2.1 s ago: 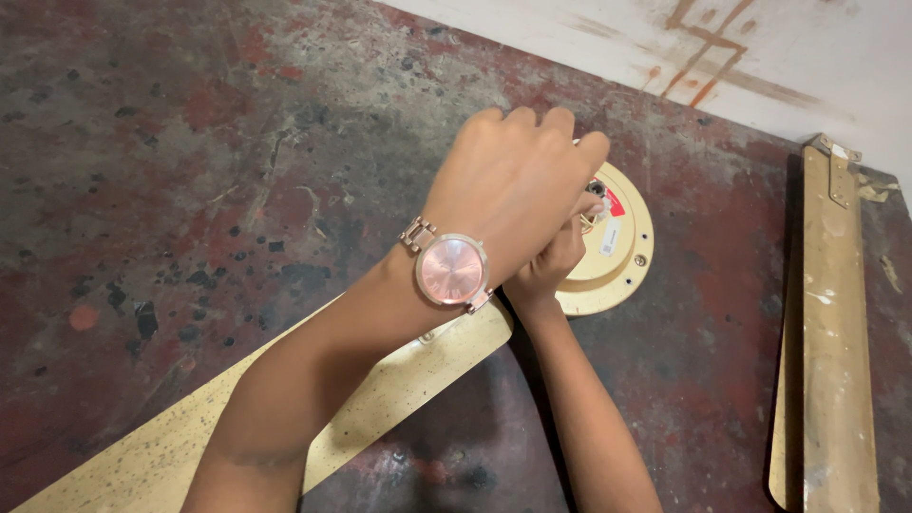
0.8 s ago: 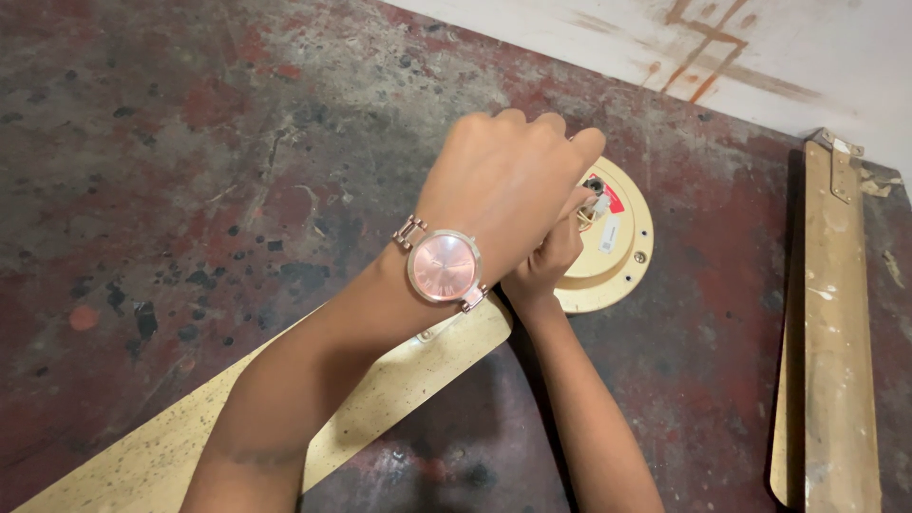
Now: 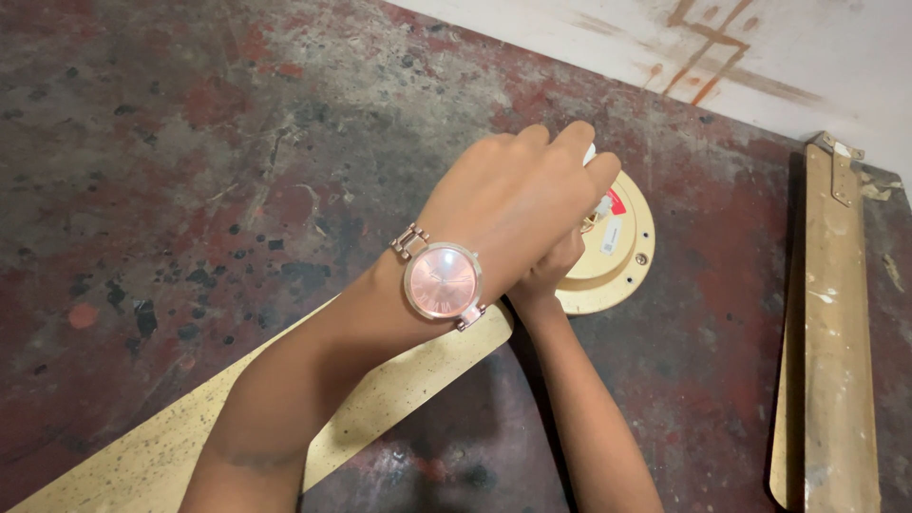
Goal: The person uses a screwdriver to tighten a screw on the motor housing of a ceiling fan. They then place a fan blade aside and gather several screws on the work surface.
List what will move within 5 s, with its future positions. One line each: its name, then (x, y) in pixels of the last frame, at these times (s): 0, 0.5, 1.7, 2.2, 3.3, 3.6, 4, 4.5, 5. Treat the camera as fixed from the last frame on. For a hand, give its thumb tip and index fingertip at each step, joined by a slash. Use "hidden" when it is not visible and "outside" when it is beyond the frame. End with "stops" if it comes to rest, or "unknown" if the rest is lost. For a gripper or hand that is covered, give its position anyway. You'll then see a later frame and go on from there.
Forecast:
left hand: (567, 204)/(573, 188) (600, 223)/(573, 172) (564, 200)/(569, 183) (569, 196)/(568, 188) (566, 215)/(577, 197) (558, 205)/(564, 171) (569, 199)/(566, 166) (562, 217)/(573, 193) (558, 195)/(561, 168)
right hand: (507, 214)/(527, 199) (507, 215)/(528, 200) (483, 239)/(484, 211) (489, 235)/(491, 212) (516, 238)/(510, 219) (516, 217)/(526, 203) (514, 216)/(525, 199) (514, 226)/(520, 212) (504, 215)/(523, 194)

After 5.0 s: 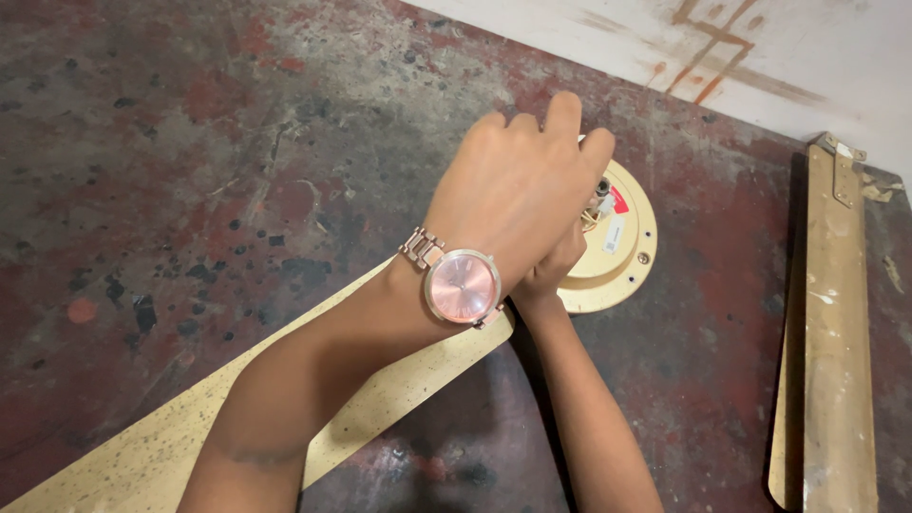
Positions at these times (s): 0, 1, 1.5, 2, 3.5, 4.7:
left hand: (563, 193)/(567, 166) (586, 193)/(551, 172) (567, 209)/(579, 172) (561, 202)/(574, 166) (566, 210)/(589, 185) (559, 211)/(579, 179)
right hand: (507, 212)/(527, 192) (518, 208)/(534, 185) (518, 215)/(531, 210) (510, 214)/(531, 192) (509, 214)/(517, 206) (515, 218)/(526, 204)

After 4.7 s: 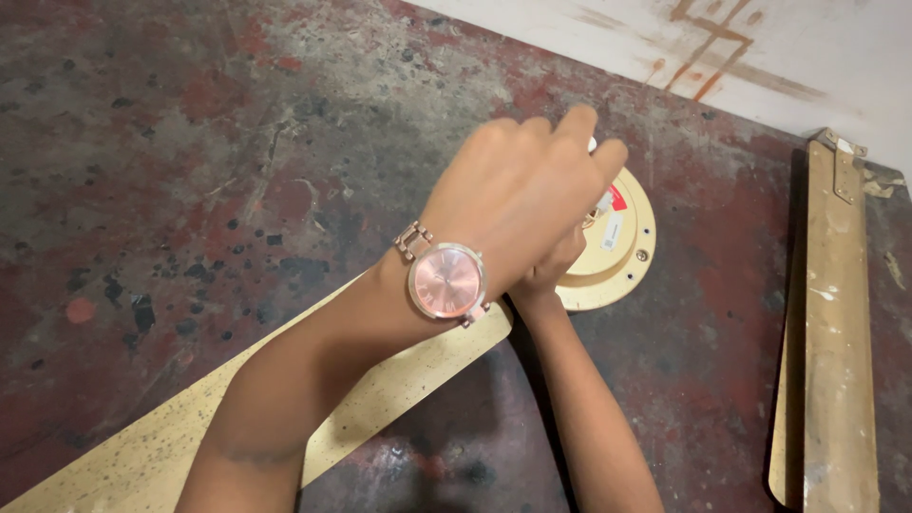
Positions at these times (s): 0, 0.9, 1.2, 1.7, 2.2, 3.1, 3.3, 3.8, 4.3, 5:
left hand: (557, 209)/(577, 177) (559, 210)/(573, 185) (581, 192)/(572, 158) (565, 208)/(576, 185) (560, 184)/(561, 150) (571, 207)/(582, 169) (582, 213)/(573, 163) (567, 202)/(575, 172) (579, 209)/(579, 180) (570, 208)/(581, 188)
right hand: (514, 216)/(525, 202) (511, 214)/(528, 196) (521, 209)/(535, 202) (512, 207)/(531, 191) (517, 202)/(547, 189) (517, 212)/(534, 200) (515, 214)/(537, 199) (535, 207)/(543, 193) (529, 205)/(553, 201) (510, 208)/(540, 196)

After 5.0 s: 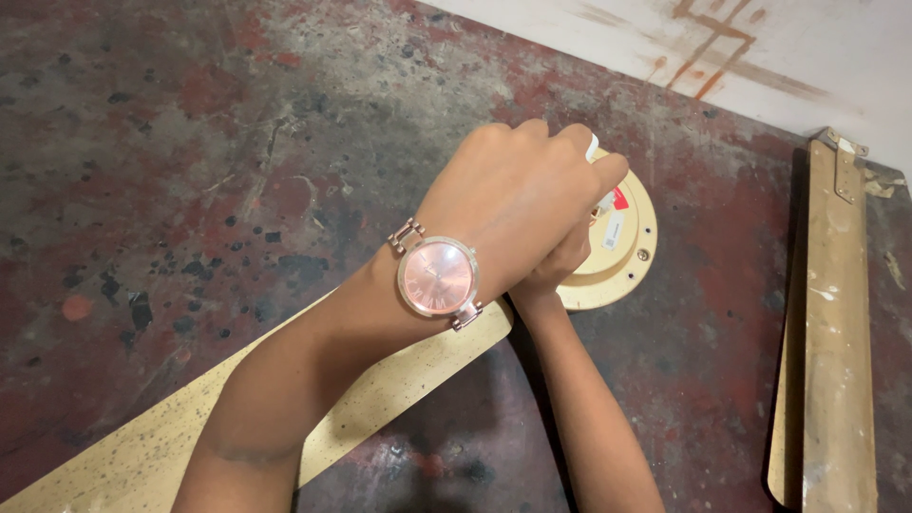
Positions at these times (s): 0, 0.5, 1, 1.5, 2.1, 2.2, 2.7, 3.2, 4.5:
left hand: (571, 205)/(583, 186) (565, 212)/(574, 194) (572, 187)/(572, 168) (564, 191)/(567, 171) (572, 194)/(575, 175) (568, 195)/(575, 175) (569, 198)/(574, 177) (570, 198)/(571, 178) (572, 205)/(574, 181)

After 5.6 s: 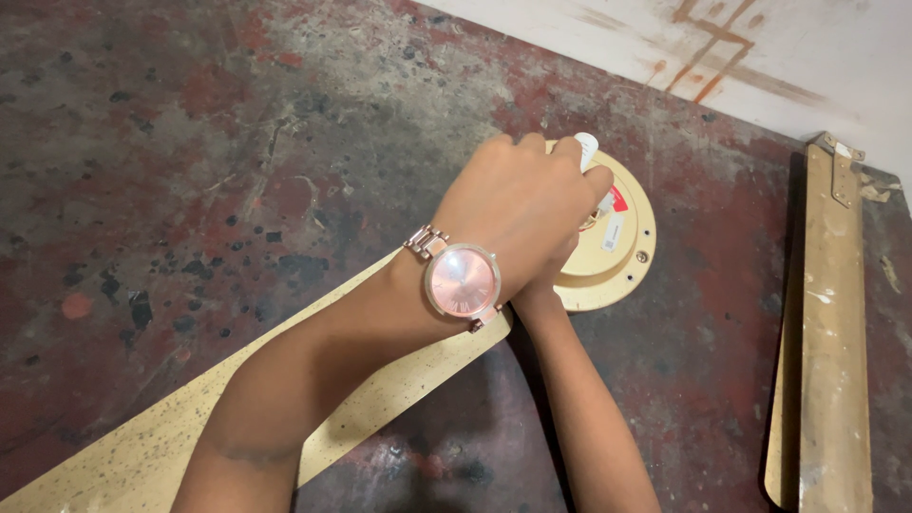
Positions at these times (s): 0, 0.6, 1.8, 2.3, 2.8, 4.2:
black-handled screwdriver: hidden hidden (617, 193) (593, 186) (585, 183) (546, 370)
cream fan blade with bracket: (322, 403) (322, 403) (322, 403) (322, 403) (322, 403) (277, 423)
left hand: (565, 218)/(575, 188) (565, 208)/(573, 188) (615, 211)/(606, 165) (570, 205)/(539, 215) (465, 313)/(457, 222) (398, 360)/(395, 281)
right hand: (498, 210)/(520, 194) (495, 216)/(515, 199) (549, 218)/(587, 190) (579, 197)/(599, 161) (578, 187)/(597, 147) (533, 336)/(511, 335)

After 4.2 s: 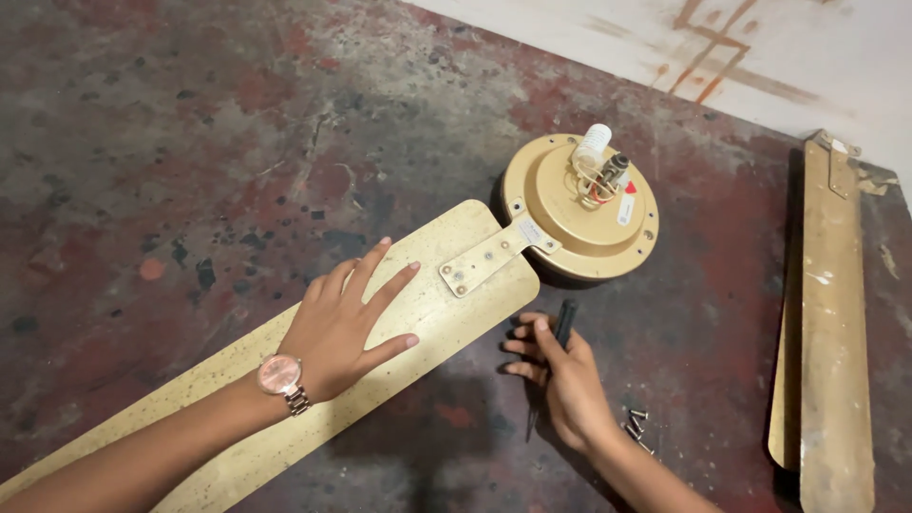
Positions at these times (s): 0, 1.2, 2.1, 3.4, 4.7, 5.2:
black-handled screwdriver: (554, 353) (609, 354) (806, 346) (856, 313) (651, 438) (654, 351)
cream fan blade with bracket: (314, 373) (434, 360) (770, 274) (815, 338) (869, 325) (869, 325)
single metal screw: hidden hidden (502, 251) (502, 251) (497, 277) hidden
small bunch of metal screws: (637, 427) (637, 427) (637, 427) (637, 427) (666, 412) hidden
left hand: (414, 340)/(412, 266) (515, 279)/(481, 231) (837, 171)/(830, 114) (758, 326)/(758, 273) (479, 326)/(480, 269) (597, 369)/(605, 306)
right hand: (542, 320)/(521, 321) (602, 317)/(587, 305) (789, 315)/(805, 298) (843, 323)/(856, 311) (636, 443)/(645, 393) (644, 358)/(656, 321)

